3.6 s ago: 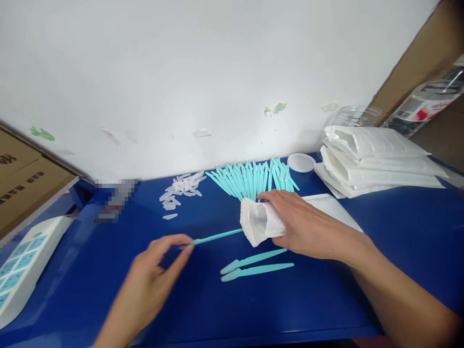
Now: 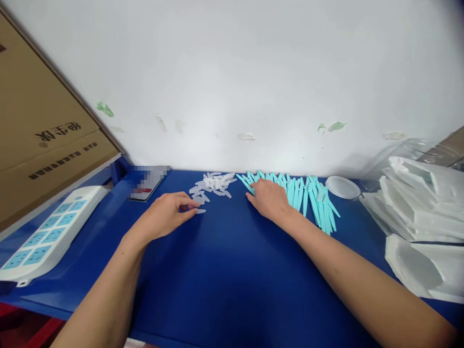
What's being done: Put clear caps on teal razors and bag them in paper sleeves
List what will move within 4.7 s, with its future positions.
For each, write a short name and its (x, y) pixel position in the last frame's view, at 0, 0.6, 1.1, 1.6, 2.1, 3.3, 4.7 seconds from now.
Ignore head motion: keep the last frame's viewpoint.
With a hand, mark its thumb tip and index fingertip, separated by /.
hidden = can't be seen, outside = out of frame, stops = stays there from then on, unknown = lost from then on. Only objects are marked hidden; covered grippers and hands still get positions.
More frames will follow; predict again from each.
teal razor: (250, 189) (262, 224) (278, 228) (278, 235) (281, 232) (280, 237) (278, 250)
clear razor cap: (201, 211) (216, 227) (241, 223) (243, 223) (237, 216) (258, 235) (253, 245)
left hand: (200, 209)/(203, 208) (216, 228)/(218, 229) (241, 221)/(244, 218) (247, 218)/(247, 215) (239, 216)/(240, 209) (260, 229)/(258, 240) (200, 205)/(203, 204)
right hand: (249, 193)/(252, 192) (273, 230)/(273, 236) (287, 233)/(291, 239) (282, 232)/(282, 242) (284, 229)/(284, 240) (282, 236)/(280, 243) (250, 192)/(254, 194)

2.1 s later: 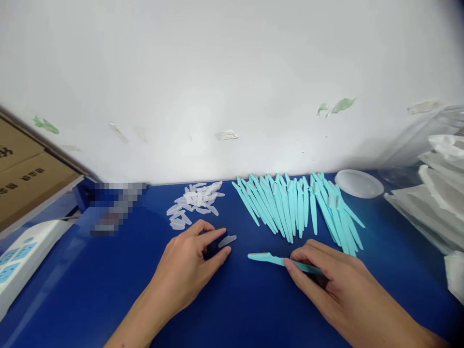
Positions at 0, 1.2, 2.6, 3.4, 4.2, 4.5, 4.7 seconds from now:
teal razor: (287, 263) (288, 273) (288, 303) stops
clear razor cap: (227, 241) (256, 271) (250, 293) stops
teal razor: hidden hidden (244, 198) (259, 230) (283, 251) (281, 252) (283, 259)
clear razor cap: hidden hidden (184, 226) (211, 249) (233, 233) (237, 245) (250, 254)
left hand: (227, 245)/(230, 231) (256, 267)/(256, 280) (177, 233)/(183, 229) (214, 249)/(207, 245) (227, 244)/(230, 240) (234, 246)/(236, 257) (246, 255)/(246, 272)
right hand: (291, 262)/(294, 276) (289, 273)/(288, 282) (241, 206)/(248, 206) (253, 242)/(260, 237) (285, 259)/(281, 274) (285, 258)/(286, 277) (283, 264)/(285, 286)

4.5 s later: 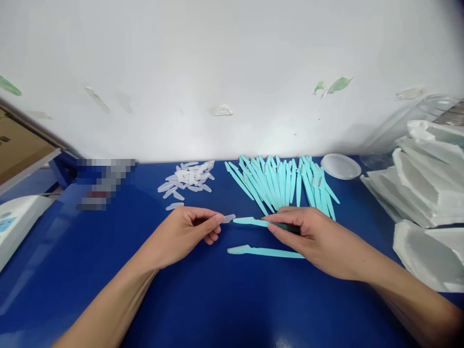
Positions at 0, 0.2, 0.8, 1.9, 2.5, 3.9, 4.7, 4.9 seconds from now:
teal razor: (267, 223) (268, 229) (266, 253) (273, 267) stops
clear razor cap: (228, 218) (239, 226) (238, 248) (239, 263) stops
teal razor: hidden hidden hidden (262, 224) (264, 215) (268, 254) stops
clear razor cap: hidden hidden hidden (211, 215) (231, 216) (236, 255) stops
teal razor: hidden hidden hidden hidden hidden (254, 191) (272, 217) (272, 219)
clear razor cap: hidden hidden hidden hidden hidden (179, 197) (221, 218) (222, 219)
left hand: (224, 217)/(226, 228) (236, 224)/(235, 239) (245, 249)/(251, 243) (211, 220)/(214, 214) (226, 216)/(219, 220) (177, 200)/(180, 196) (222, 224)/(221, 225) (221, 223)/(226, 214)
right hand: (269, 226)/(269, 242) (268, 230)/(268, 249) (265, 235)/(266, 243) (280, 223)/(279, 230) (284, 211)/(280, 221) (261, 197)/(268, 205) (279, 218)/(289, 231) (278, 219)/(287, 231)

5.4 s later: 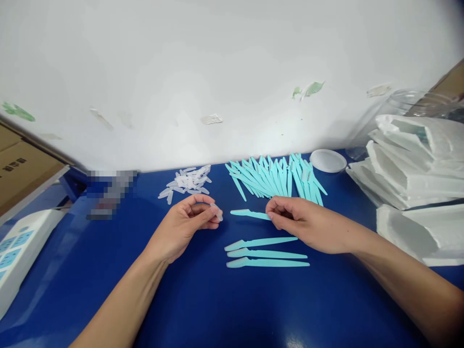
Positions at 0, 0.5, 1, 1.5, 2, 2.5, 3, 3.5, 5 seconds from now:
teal razor: (264, 216) (266, 213) (266, 214) (267, 214) (262, 230) (262, 245) stops
clear razor cap: (218, 214) (227, 213) (229, 215) (227, 209) (238, 231) (233, 249) stops
teal razor: hidden hidden hidden hidden hidden hidden (270, 182) (263, 215) (263, 208)
clear razor cap: hidden hidden hidden hidden hidden hidden (170, 197) (198, 208) (221, 211)
left hand: (219, 208)/(215, 204) (221, 210)/(217, 213) (221, 214)/(225, 208) (223, 207)/(225, 212) (238, 229)/(240, 238) (216, 215)/(220, 211) (172, 201)/(173, 197) (198, 212)/(202, 202) (217, 206)/(219, 207)
right hand: (267, 215)/(277, 225) (270, 215)/(278, 223) (270, 213)/(279, 223) (270, 215)/(278, 224) (265, 228)/(268, 237) (261, 204)/(264, 204) (268, 186)/(267, 191) (269, 218)/(274, 229) (271, 211)/(261, 209)

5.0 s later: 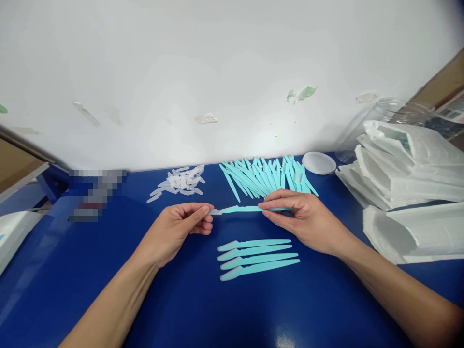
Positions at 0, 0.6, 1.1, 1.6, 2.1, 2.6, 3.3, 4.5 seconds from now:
teal razor: (257, 209) (257, 207) (256, 207) (255, 237) (255, 249) stops
clear razor cap: (215, 212) (212, 207) (224, 210) (230, 241) (227, 257) stops
teal razor: hidden hidden hidden hidden (253, 177) (249, 185) (253, 217) (255, 237)
clear razor cap: hidden hidden hidden hidden hidden (161, 197) (191, 207) (227, 241)
left hand: (210, 208)/(213, 209) (207, 208)/(210, 201) (217, 215)/(221, 211) (230, 244)/(236, 238) (178, 194)/(180, 187) (160, 203)/(161, 198) (188, 213)/(191, 210) (231, 245)/(236, 244)
right hand: (265, 212)/(255, 210) (266, 211)/(256, 209) (264, 212)/(254, 210) (261, 239)/(256, 243) (247, 181)/(249, 181) (254, 190)/(254, 191) (264, 219)/(260, 221) (264, 242)/(257, 243)

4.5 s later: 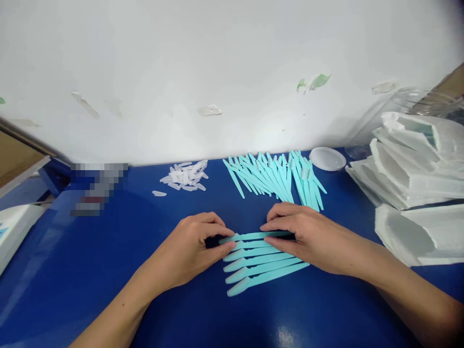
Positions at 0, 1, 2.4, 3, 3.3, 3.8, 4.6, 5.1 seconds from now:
teal razor: hidden (260, 180) (266, 201) (264, 205) (265, 205) (265, 207) (264, 207) (264, 219)
clear razor cap: (159, 193) (170, 209) (213, 221) (211, 206) (218, 205) (220, 209) (218, 206) (240, 226)
left hand: (235, 243)/(240, 242) (171, 210)/(172, 207) (213, 219)/(217, 218) (207, 208)/(208, 204) (209, 209)/(214, 205) (214, 214)/(219, 207) (214, 212)/(217, 206) (236, 229)/(238, 228)
right hand: (270, 240)/(262, 241) (258, 184)/(256, 185) (274, 203)/(271, 203) (273, 207)/(269, 207) (274, 206)/(270, 207) (274, 209)/(269, 209) (274, 209)/(270, 209) (266, 219)/(263, 224)

